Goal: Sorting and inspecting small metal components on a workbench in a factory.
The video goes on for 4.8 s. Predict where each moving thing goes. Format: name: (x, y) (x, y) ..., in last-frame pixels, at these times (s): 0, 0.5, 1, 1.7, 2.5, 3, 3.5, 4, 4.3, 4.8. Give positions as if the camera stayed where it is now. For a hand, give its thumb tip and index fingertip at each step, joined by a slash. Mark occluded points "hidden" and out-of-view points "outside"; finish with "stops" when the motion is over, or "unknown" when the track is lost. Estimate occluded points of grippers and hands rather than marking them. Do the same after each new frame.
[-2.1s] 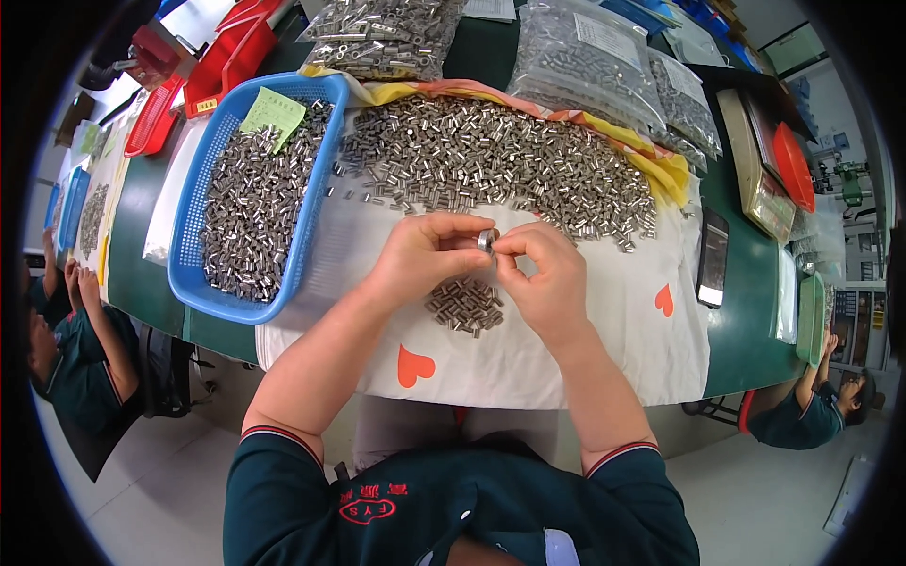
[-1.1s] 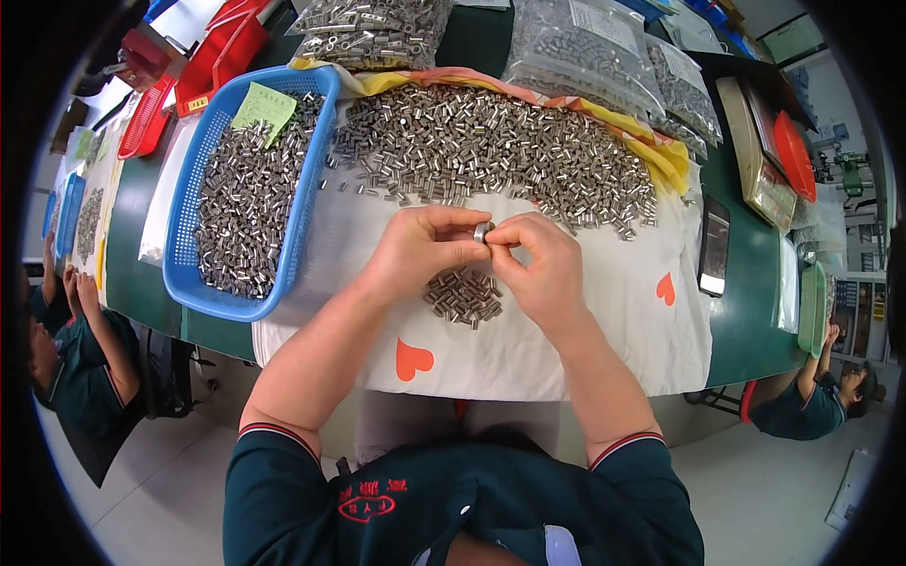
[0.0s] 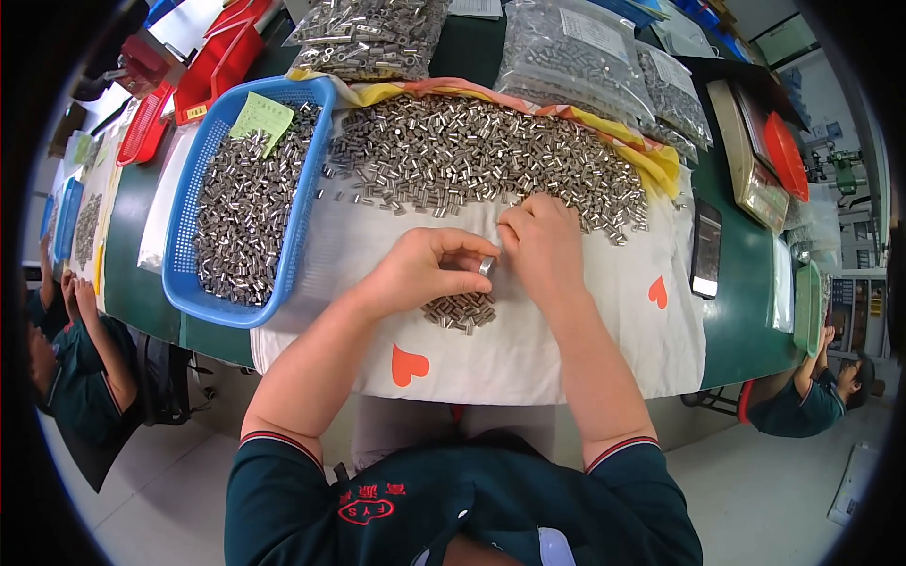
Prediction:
round metal ring gauge: (487, 266) (479, 241) (486, 268) (479, 239) (480, 254) (488, 274) (479, 244) (477, 244) (488, 272) (480, 240)
small metal sleeve: hidden hidden hidden (506, 229) (487, 256) hidden hidden hidden hidden hidden
small metal sleeve: hidden hidden hidden hidden hidden (518, 218) (489, 247) (484, 247) hidden hidden
small metal sleeve: hidden hidden hidden hidden hidden hidden hidden hidden (523, 216) (500, 235)
left hand: (483, 283)/(492, 255) (478, 258)/(480, 228) (484, 286)/(493, 254) (476, 258)/(482, 229) (480, 269)/(485, 239) (484, 294)/(493, 263) (479, 260)/(483, 230) (478, 263)/(481, 233) (484, 289)/(492, 258) (478, 259)/(483, 229)
right hand: (508, 223)/(510, 219) (494, 252)/(494, 242) (506, 252)/(507, 238) (507, 237)/(508, 229) (499, 261)/(497, 247) (523, 220)/(523, 213) (501, 255)/(499, 246) (494, 257)/(498, 247) (526, 235)/(527, 223) (508, 242)/(505, 234)

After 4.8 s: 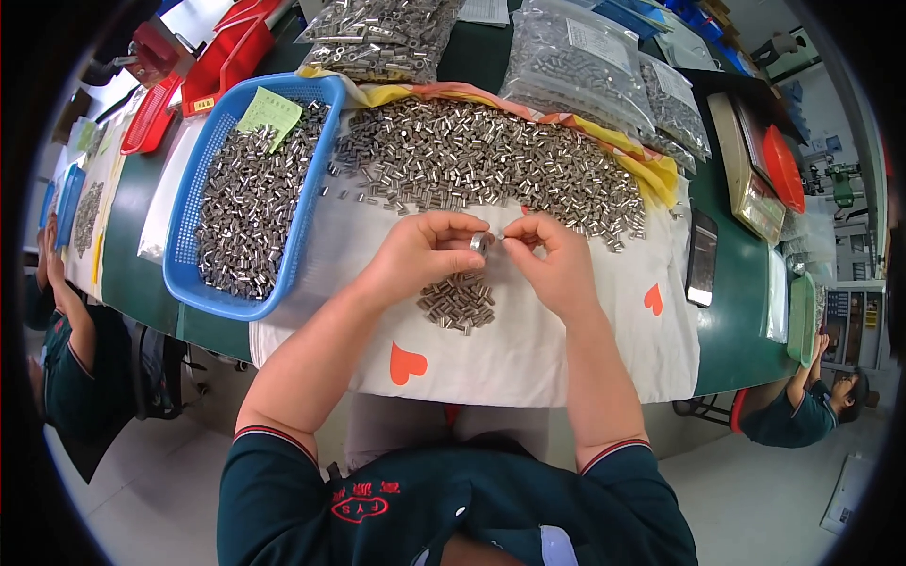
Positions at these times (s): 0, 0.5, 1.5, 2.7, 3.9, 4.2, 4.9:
round metal ring gauge: (481, 242) (477, 242) (500, 288) (474, 263) (490, 252) (501, 275) (492, 242)
small metal sleeve: (501, 238) (483, 245) hidden hidden hidden hidden hidden
small metal sleeve: hidden hidden hidden hidden hidden (521, 210) (500, 245)
left hand: (479, 261)/(484, 231) (477, 258)/(479, 229) (496, 310)/(505, 275) (472, 281)/(483, 254) (490, 268)/(496, 239) (495, 295)/(503, 263) (489, 261)/(498, 228)
right hand: (508, 246)/(506, 237) (493, 255)/(492, 246) (536, 243)/(537, 236) (483, 232)/(478, 223) (502, 261)/(503, 252) (531, 219)/(529, 209) (505, 254)/(505, 244)

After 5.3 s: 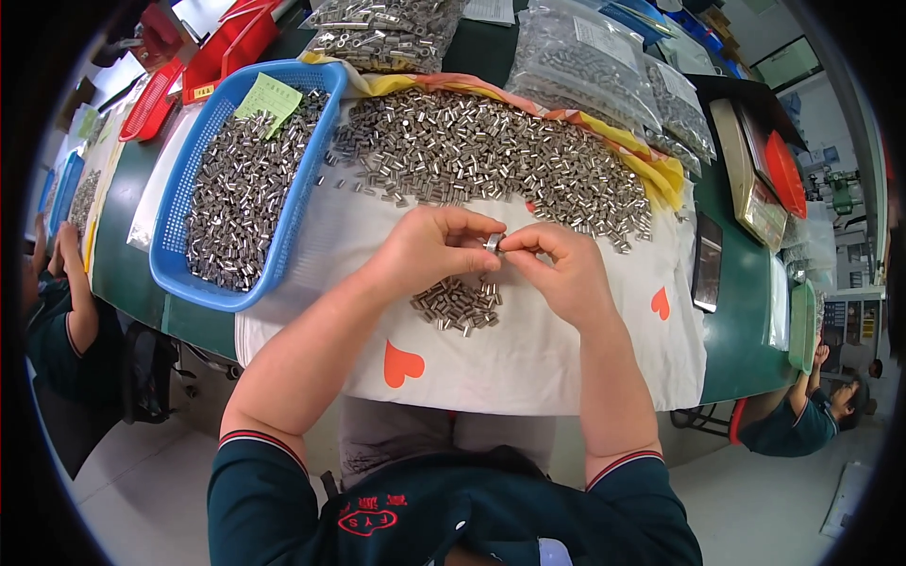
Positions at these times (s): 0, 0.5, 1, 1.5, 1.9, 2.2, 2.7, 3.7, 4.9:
round metal ring gauge: (494, 243) (498, 268) (491, 243) (497, 243) (497, 256) (505, 289) (496, 238) (503, 271) (496, 244)
left hand: (493, 262)/(500, 231) (495, 291)/(502, 258) (491, 262)/(500, 231) (494, 259)/(497, 228) (496, 276)/(501, 245) (496, 310)/(508, 274) (495, 259)/(502, 225) (498, 291)/(507, 258) (491, 263)/(498, 231)
right hand: (510, 257)/(511, 246) (547, 219)/(547, 211) (526, 234)/(525, 225) (512, 254)/(510, 244) (525, 246)/(527, 235) (542, 214)/(543, 208) (521, 241)/(522, 234) (539, 219)/(542, 212) (511, 254)/(512, 240)

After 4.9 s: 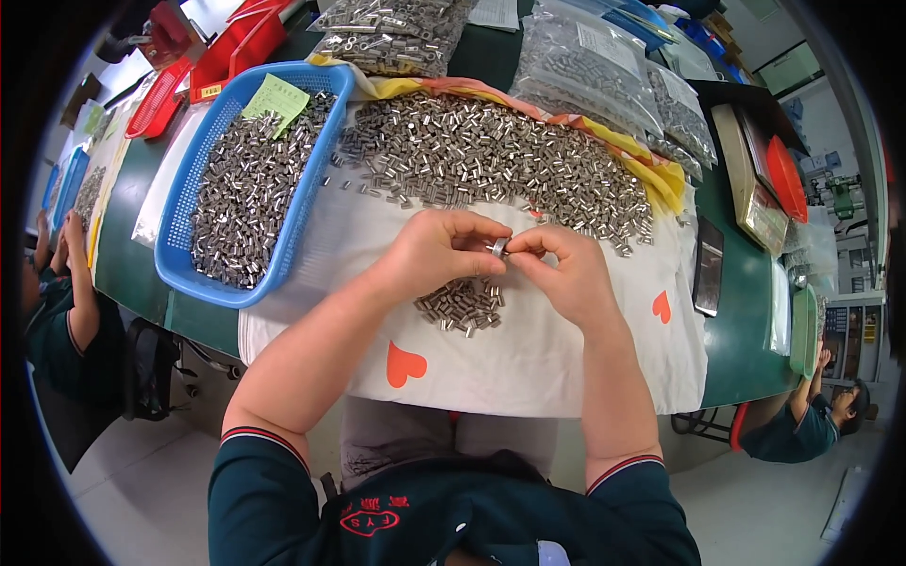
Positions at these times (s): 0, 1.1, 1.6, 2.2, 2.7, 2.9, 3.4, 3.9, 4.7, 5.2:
round metal ring gauge: (500, 246) (497, 238) (495, 250) (494, 245) (494, 243) (495, 244) (502, 270) (498, 241) (511, 239) (491, 250)
left hand: (494, 265)/(502, 234) (495, 255)/(502, 225) (494, 266)/(499, 235) (491, 265)/(500, 234) (494, 262)/(499, 231) (492, 262)/(498, 230) (497, 291)/(505, 257) (494, 261)/(503, 228) (508, 261)/(513, 227) (492, 275)/(496, 240)
right hand: (514, 256)/(516, 242) (513, 250)/(513, 243) (513, 256)/(514, 243) (537, 239)/(540, 232) (509, 257)/(511, 249) (512, 256)/(512, 249) (548, 226)/(554, 219) (535, 232)/(532, 227) (528, 250)/(529, 241) (535, 225)/(530, 215)

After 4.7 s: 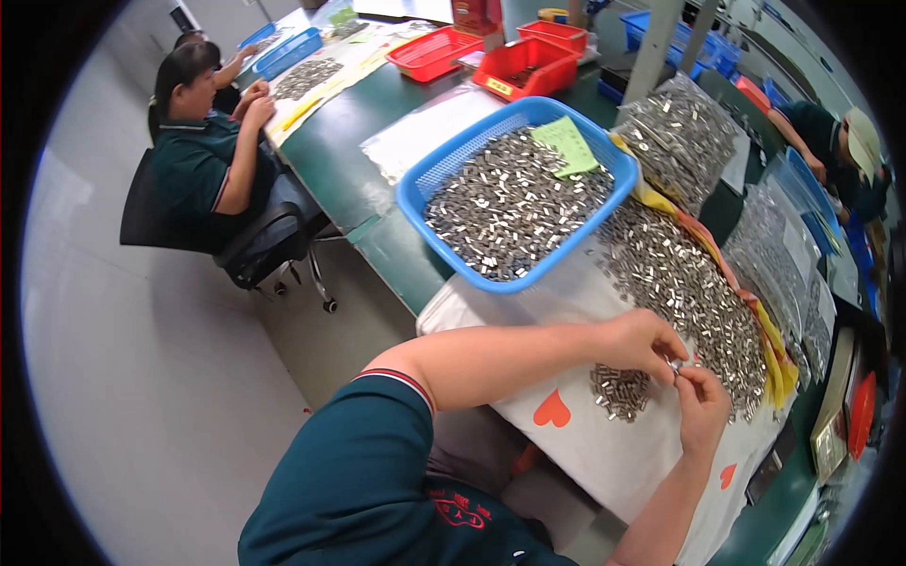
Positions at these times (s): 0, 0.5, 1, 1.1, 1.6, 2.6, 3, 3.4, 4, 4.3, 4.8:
round metal ring gauge: (674, 366) (658, 367) (668, 362) (671, 361) (673, 363) (667, 362) (661, 374) (658, 384) (676, 307) (682, 309) (608, 313)
small heap of metal sleeves: (620, 388) (620, 388) (620, 388) (620, 388) (620, 388) (620, 388) (620, 388) (620, 388) (618, 389) (602, 389) (605, 393)
left hand: (665, 381)/(678, 359) (650, 385)/(664, 361) (660, 379)/(672, 359) (663, 374)/(674, 356) (662, 373)/(675, 354) (661, 373)/(671, 353) (653, 384)/(667, 363) (649, 398)/(664, 378) (671, 320)/(681, 301) (678, 321)/(686, 301) (599, 334)/(614, 302)
right hand: (677, 380)/(682, 375) (688, 365)/(688, 356) (689, 375)/(692, 369) (681, 377)/(682, 371) (675, 377)/(678, 373) (673, 376)/(678, 374) (667, 380)/(672, 378) (697, 364)/(692, 363) (624, 386)/(638, 357) (581, 406)/(594, 369) (585, 367)/(589, 348)

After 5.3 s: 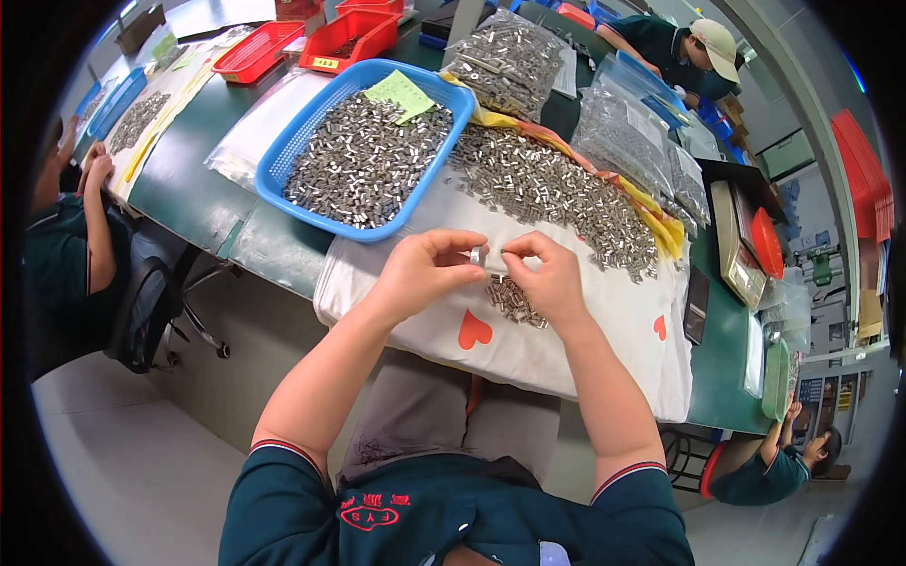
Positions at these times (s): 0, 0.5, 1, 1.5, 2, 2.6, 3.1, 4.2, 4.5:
round metal ring gauge: (480, 256) (532, 248) (529, 268) (533, 261) (535, 249) (537, 264) (549, 261) (576, 293) (576, 293)
left hand: (480, 270)/(482, 241) (529, 261)/(532, 239) (522, 286)/(531, 261) (525, 274)/(534, 249) (521, 253)/(529, 236) (524, 252)/(536, 256) (526, 258)/(532, 258) (515, 230)/(515, 221) (516, 230)/(517, 223)
right hand: (509, 260)/(507, 254) (542, 260)/(541, 252) (541, 274)/(544, 267) (552, 270)/(551, 261) (545, 271)/(551, 250) (526, 283)/(528, 247) (533, 281)/(540, 243) (494, 320)/(494, 284) (504, 328)/(503, 304)

